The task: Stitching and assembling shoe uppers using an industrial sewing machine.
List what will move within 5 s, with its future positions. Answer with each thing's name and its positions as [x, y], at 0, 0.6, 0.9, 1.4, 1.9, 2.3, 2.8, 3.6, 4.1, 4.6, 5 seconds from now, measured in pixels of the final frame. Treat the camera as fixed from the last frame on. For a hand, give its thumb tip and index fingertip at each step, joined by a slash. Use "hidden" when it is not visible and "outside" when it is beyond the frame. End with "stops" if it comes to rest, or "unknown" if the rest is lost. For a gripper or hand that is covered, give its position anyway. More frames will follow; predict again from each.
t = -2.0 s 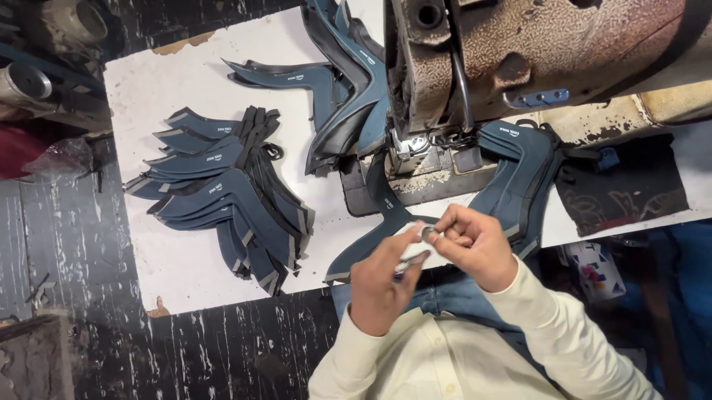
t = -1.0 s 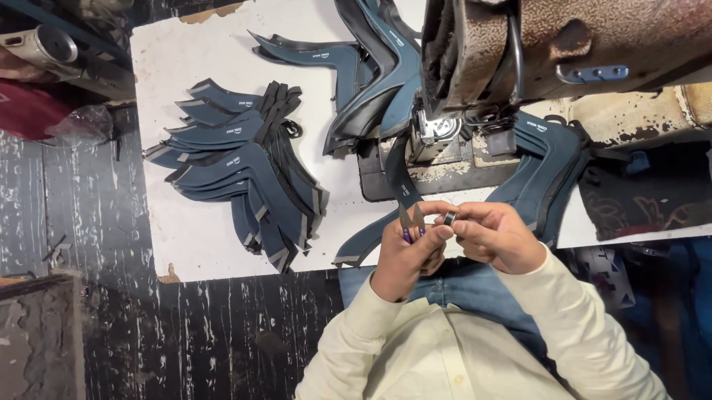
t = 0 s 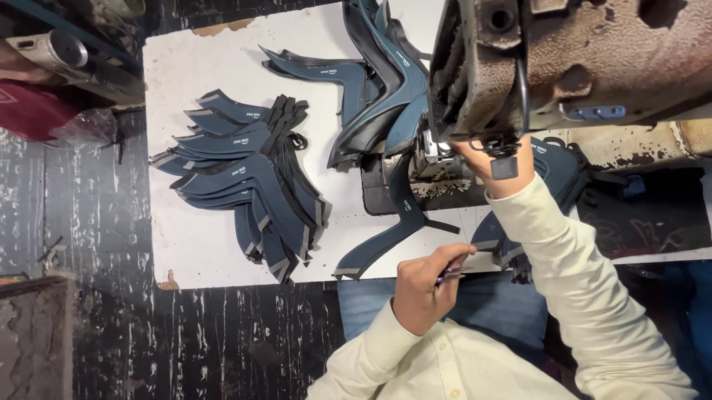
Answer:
purple-handled thread snips: [448, 272] [493, 314] [474, 296] [463, 257] [451, 217] [440, 183] [384, 208] [324, 249] [401, 201] [426, 179] [439, 174]
left hand: [454, 266]/[469, 248] [479, 311]/[506, 292] [472, 287]/[495, 269] [472, 209]/[486, 204] [432, 203]/[451, 154] [437, 183]/[456, 139] [411, 199]/[422, 203] [343, 241]/[356, 234] [435, 190]/[447, 181] [401, 212]/[412, 178] [429, 196]/[436, 164]
right hand: [450, 132]/[469, 89] [465, 146]/[466, 159] [526, 164]/[519, 167] [497, 208]/[477, 203] [511, 153]/[509, 158] [539, 208]/[534, 213] [467, 236]/[448, 231] [411, 223]/[397, 226] [464, 300]/[440, 296] [514, 158]/[468, 140] [499, 141]/[490, 157]

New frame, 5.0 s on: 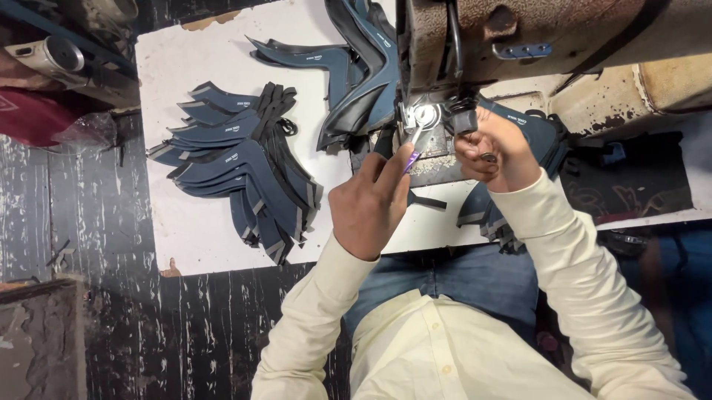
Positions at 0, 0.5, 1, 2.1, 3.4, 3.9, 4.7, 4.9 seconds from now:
purple-handled thread snips: [414, 157] [416, 136] [411, 132] [417, 222] [380, 214] [390, 222] [324, 236] [299, 236]
metal bobbin with black thread: [426, 114] [426, 114] hidden [444, 198] [423, 203] [433, 202] [467, 193] [485, 187]
small metal bobbin: hidden hidden hidden hidden hidden [479, 215] [500, 200] [516, 195]
left hand: [406, 179]/[409, 147] [408, 155]/[412, 127] [411, 154]/[416, 123] [438, 212]/[438, 182] [426, 217]/[417, 210] [419, 204]/[427, 191] [329, 225]/[334, 211] [300, 236]/[298, 217]
right hand: [474, 123]/[466, 139] [434, 136]/[449, 133] [432, 125]/[448, 128] [466, 201]/[445, 198] [457, 196]/[452, 190] [442, 216]/[443, 202] [473, 201]/[475, 196] [492, 194]/[494, 188]

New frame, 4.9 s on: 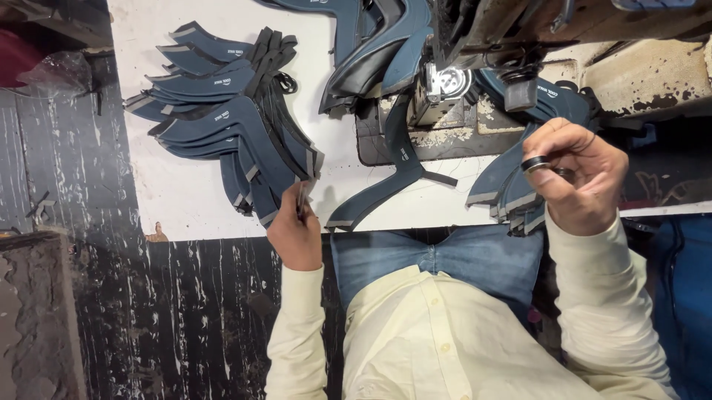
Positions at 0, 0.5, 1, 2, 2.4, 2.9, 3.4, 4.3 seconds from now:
purple-handled thread snips: [301, 203] [445, 208] [379, 197] [488, 252] [463, 239] [441, 244] [417, 237] hidden
metal bobbin with black thread: [535, 163] [491, 192] [474, 171] [452, 72] stops
small metal bobbin: [564, 173] [538, 193] hidden hidden hidden hidden hidden [432, 258]
left hand: [302, 203]/[301, 182] [467, 210]/[475, 186] [401, 177]/[406, 158] [485, 251]/[505, 229] [458, 243]/[477, 225] [447, 239]/[460, 223] [426, 232]/[437, 218] [432, 162]/[442, 165]
right hand: [533, 169]/[537, 163] [491, 203]/[494, 189] [477, 180]/[475, 169] [470, 109]/[451, 110] [508, 119]/[493, 117] [493, 132]/[481, 135] [488, 118]/[477, 123] [442, 258]/[433, 257]

